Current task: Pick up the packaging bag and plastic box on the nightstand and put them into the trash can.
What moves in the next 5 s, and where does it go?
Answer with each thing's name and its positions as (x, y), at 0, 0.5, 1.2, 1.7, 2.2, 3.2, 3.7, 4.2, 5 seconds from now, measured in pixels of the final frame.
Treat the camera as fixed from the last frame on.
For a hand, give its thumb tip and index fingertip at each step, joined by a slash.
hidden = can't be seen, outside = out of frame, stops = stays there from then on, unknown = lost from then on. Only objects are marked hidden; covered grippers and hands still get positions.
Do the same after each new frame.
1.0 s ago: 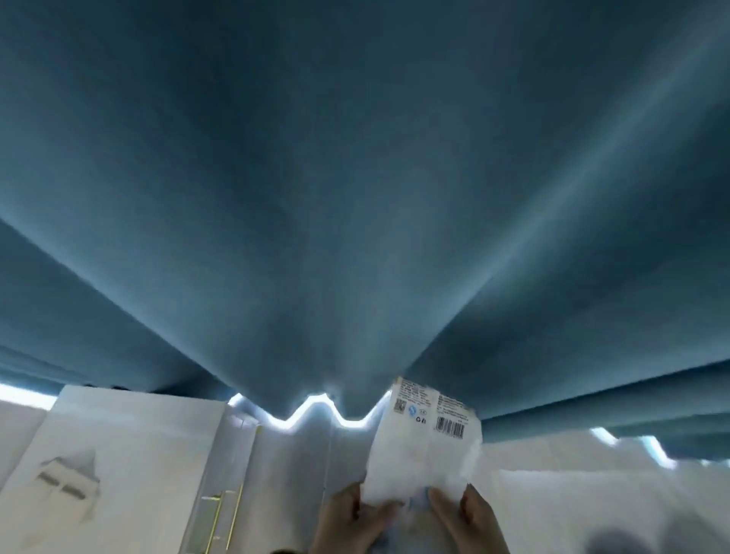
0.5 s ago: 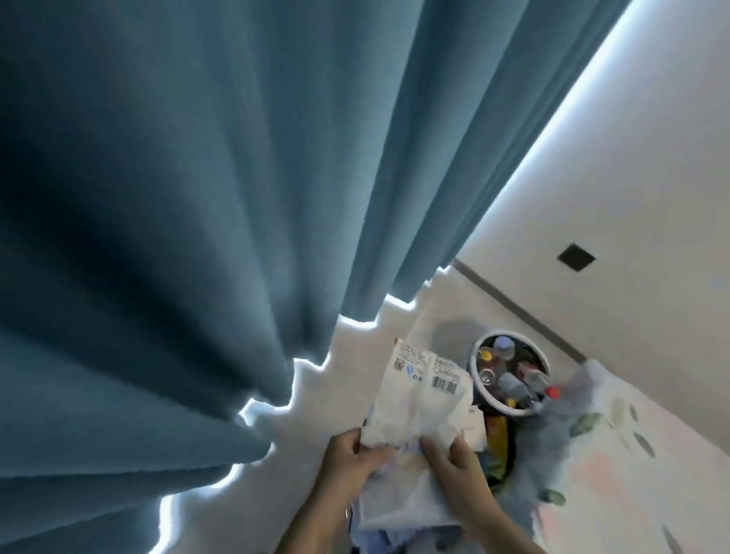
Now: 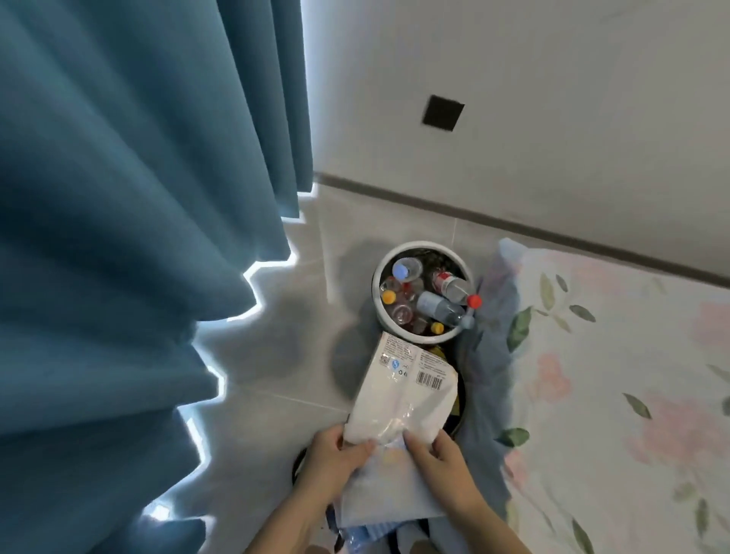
white packaging bag with barcode, bunched with blue wrapper: (396, 434) (421, 395) (409, 396) (397, 433) stops
left hand: (379, 444)/(371, 442) (398, 392)/(394, 383) (371, 406)/(366, 399) outside unknown
right hand: (405, 434)/(398, 433) (421, 398)/(418, 397) (406, 417)/(412, 423) outside unknown

